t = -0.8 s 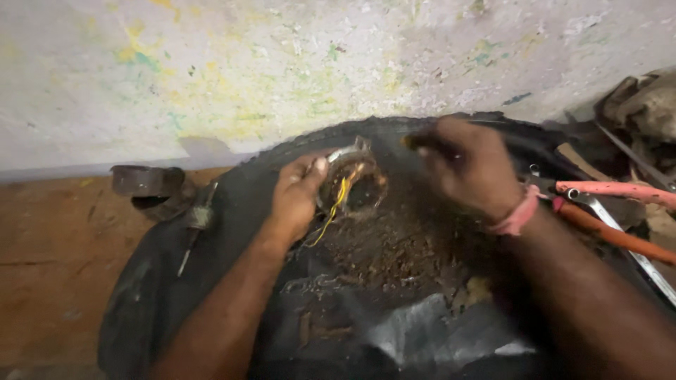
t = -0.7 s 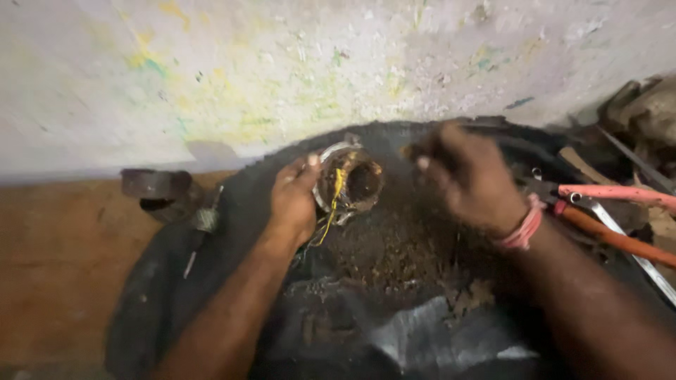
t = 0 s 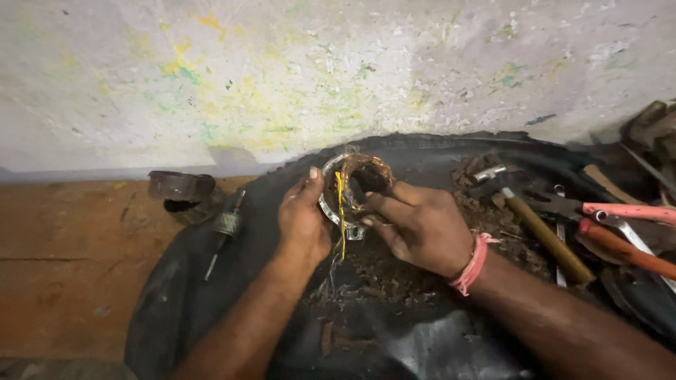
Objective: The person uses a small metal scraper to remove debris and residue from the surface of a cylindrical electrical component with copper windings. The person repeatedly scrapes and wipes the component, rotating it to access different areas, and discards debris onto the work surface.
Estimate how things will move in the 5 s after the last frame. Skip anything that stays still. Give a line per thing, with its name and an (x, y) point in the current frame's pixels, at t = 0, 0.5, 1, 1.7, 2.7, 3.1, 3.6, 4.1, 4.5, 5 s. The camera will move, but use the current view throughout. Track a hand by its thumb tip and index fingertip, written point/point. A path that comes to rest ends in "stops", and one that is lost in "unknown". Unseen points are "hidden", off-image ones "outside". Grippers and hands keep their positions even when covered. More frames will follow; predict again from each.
motor stator with copper windings: (356, 188) (348, 184) (351, 184) (343, 181) (338, 192) (340, 191) (334, 191) (293, 168) (316, 176) (313, 169)
small scraper brush: (359, 195) (380, 210) (382, 205) (412, 197) (392, 174) (398, 183) (391, 200) (379, 225) (377, 241) (365, 208)
pile of brown debris: (399, 279) (399, 279) (399, 279) (399, 279) (399, 279) (399, 279) (399, 279) (419, 275) (473, 241) (491, 241)
left hand: (314, 169)/(332, 168) (298, 175)/(315, 178) (300, 174)/(325, 171) (293, 171)/(318, 182) (290, 174)/(318, 164) (283, 171)/(312, 171) (280, 169)/(306, 167) (233, 143)/(257, 140) (264, 152)/(285, 146) (256, 151)/(279, 141)
right hand: (372, 222)/(365, 200) (377, 240)/(376, 232) (377, 210)/(382, 196) (392, 214)/(410, 202) (401, 178)/(398, 169) (403, 190)/(402, 184) (394, 207)/(396, 196) (387, 243)/(386, 224) (386, 256)/(380, 240) (366, 225)/(352, 203)

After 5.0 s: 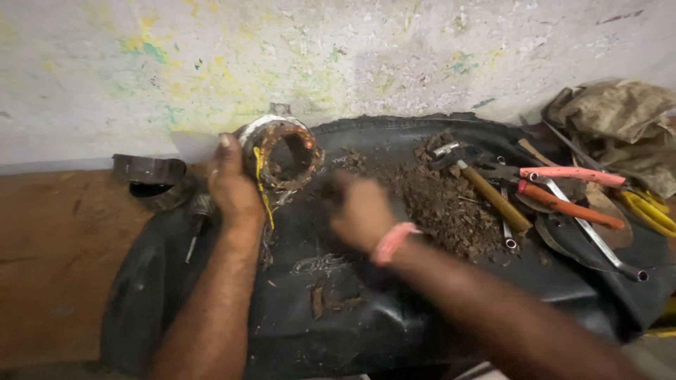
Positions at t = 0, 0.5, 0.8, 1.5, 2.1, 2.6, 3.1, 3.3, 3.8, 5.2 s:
motor stator with copper windings: (280, 154) (278, 152) (252, 147) (247, 145) (232, 147) (239, 149) (251, 150) stops
small scraper brush: (332, 190) (410, 183) (325, 173) (397, 165) (292, 154) (381, 194) (354, 160) (410, 197) (334, 203) (392, 225)
pile of brown debris: (444, 211) (458, 204) (445, 205) (452, 202) (433, 168) (449, 208) (446, 216) (444, 219) (435, 179) (435, 179)
left hand: (222, 135)/(243, 127) (216, 135)/(241, 122) (181, 138)/(212, 122) (178, 137)/(208, 120) (154, 140)/(187, 138) (165, 142)/(199, 133) (179, 139)/(213, 125) (185, 144)/(214, 130) (183, 140)/(211, 125) (184, 134)/(214, 126)
right hand: (333, 206)/(319, 186) (402, 188)/(406, 176) (326, 187)/(323, 162) (390, 174)/(393, 168) (302, 175)/(289, 158) (396, 188)/(370, 190) (371, 157)/(346, 146) (422, 200)/(399, 193) (353, 211)/(333, 203) (415, 251)/(388, 242)

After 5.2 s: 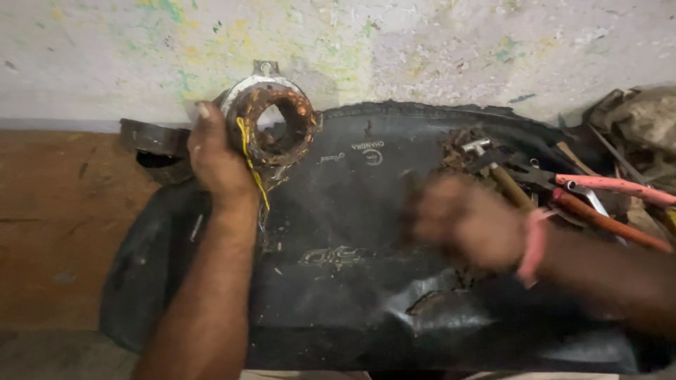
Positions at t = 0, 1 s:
small scraper brush: (412, 220) (342, 150)
right hand: (434, 249)/(406, 238) (357, 166)/(339, 150)

